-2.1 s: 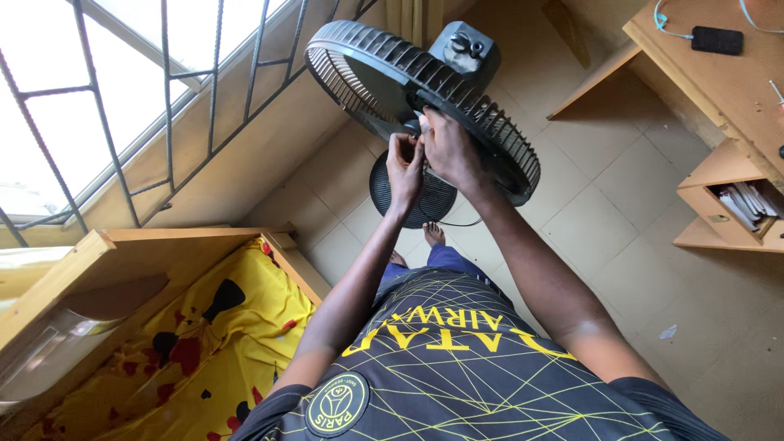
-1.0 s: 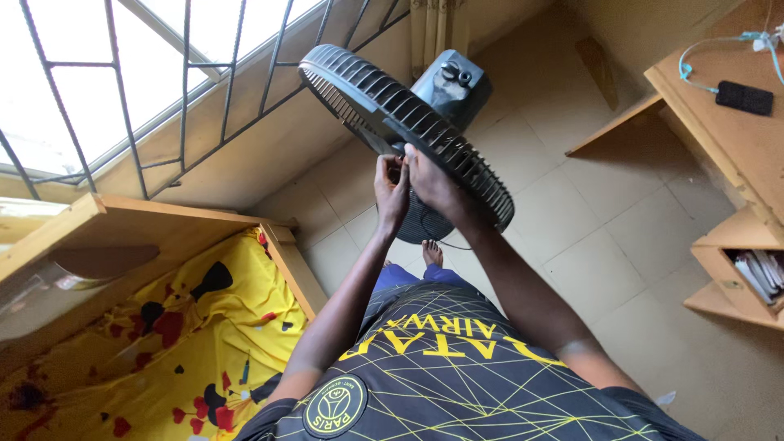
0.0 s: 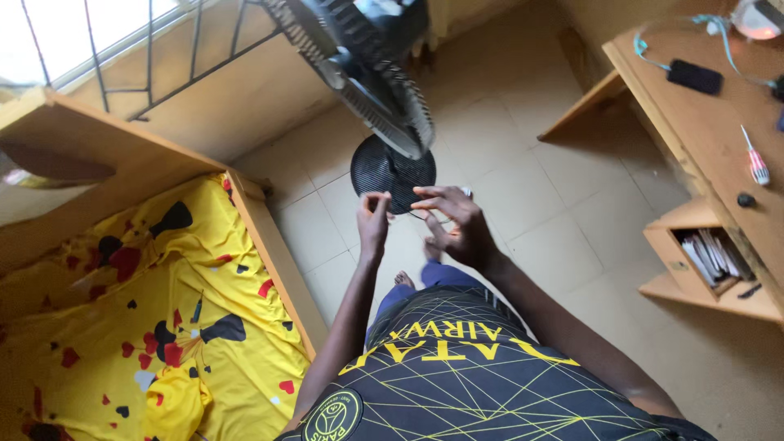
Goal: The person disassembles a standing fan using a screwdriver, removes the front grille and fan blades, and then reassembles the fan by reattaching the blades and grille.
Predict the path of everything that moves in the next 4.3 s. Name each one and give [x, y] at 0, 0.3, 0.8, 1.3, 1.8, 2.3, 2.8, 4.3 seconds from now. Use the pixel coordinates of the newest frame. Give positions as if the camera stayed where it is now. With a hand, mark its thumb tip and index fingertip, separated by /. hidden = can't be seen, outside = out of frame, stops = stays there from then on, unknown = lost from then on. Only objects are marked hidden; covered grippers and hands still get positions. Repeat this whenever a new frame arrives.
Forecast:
black round fan blade cap: [745, 200] [745, 200] [745, 200] [737, 178] [601, 175] [378, 214] [282, 235] [307, 141]
left hand: [387, 192]/[386, 197] [468, 233]/[461, 239] [623, 206]/[609, 211] [624, 220]/[615, 224] [520, 195]/[524, 191] [387, 235]/[365, 222] [289, 233]/[292, 227] [309, 147]/[311, 135]
right hand: [429, 217]/[419, 208] [537, 200]/[530, 196] [714, 198]/[726, 194] [717, 183]/[740, 166] [589, 165]/[590, 165] [397, 216]/[373, 198] [324, 219]/[321, 221] [318, 140]/[324, 109]

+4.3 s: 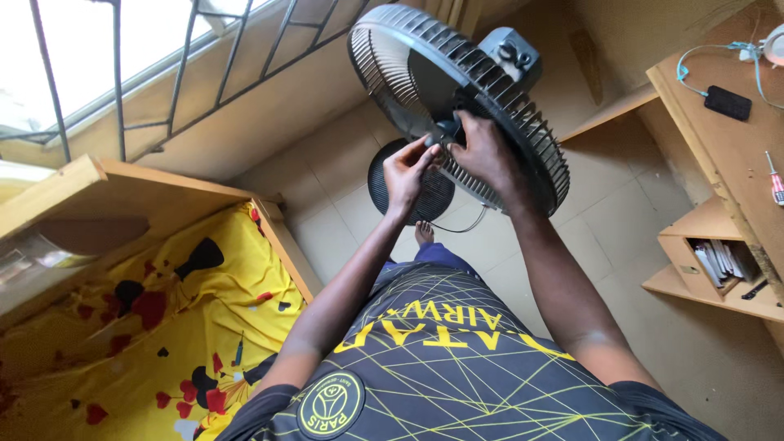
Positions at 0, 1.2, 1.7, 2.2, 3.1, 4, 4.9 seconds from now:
black round fan blade cap: [432, 142] [443, 147] [443, 148] [449, 148] [444, 131] [449, 124] [444, 122]
left hand: [432, 148]/[430, 135] [431, 149]/[437, 145] [431, 151]/[436, 144] [439, 145]/[441, 142] [425, 124]/[442, 153] [432, 116]/[447, 145] [429, 113]/[445, 141]
right hand: [450, 141]/[458, 109] [446, 150]/[458, 131] [457, 143]/[466, 135] [453, 151]/[462, 137] [456, 145]/[463, 106] stops

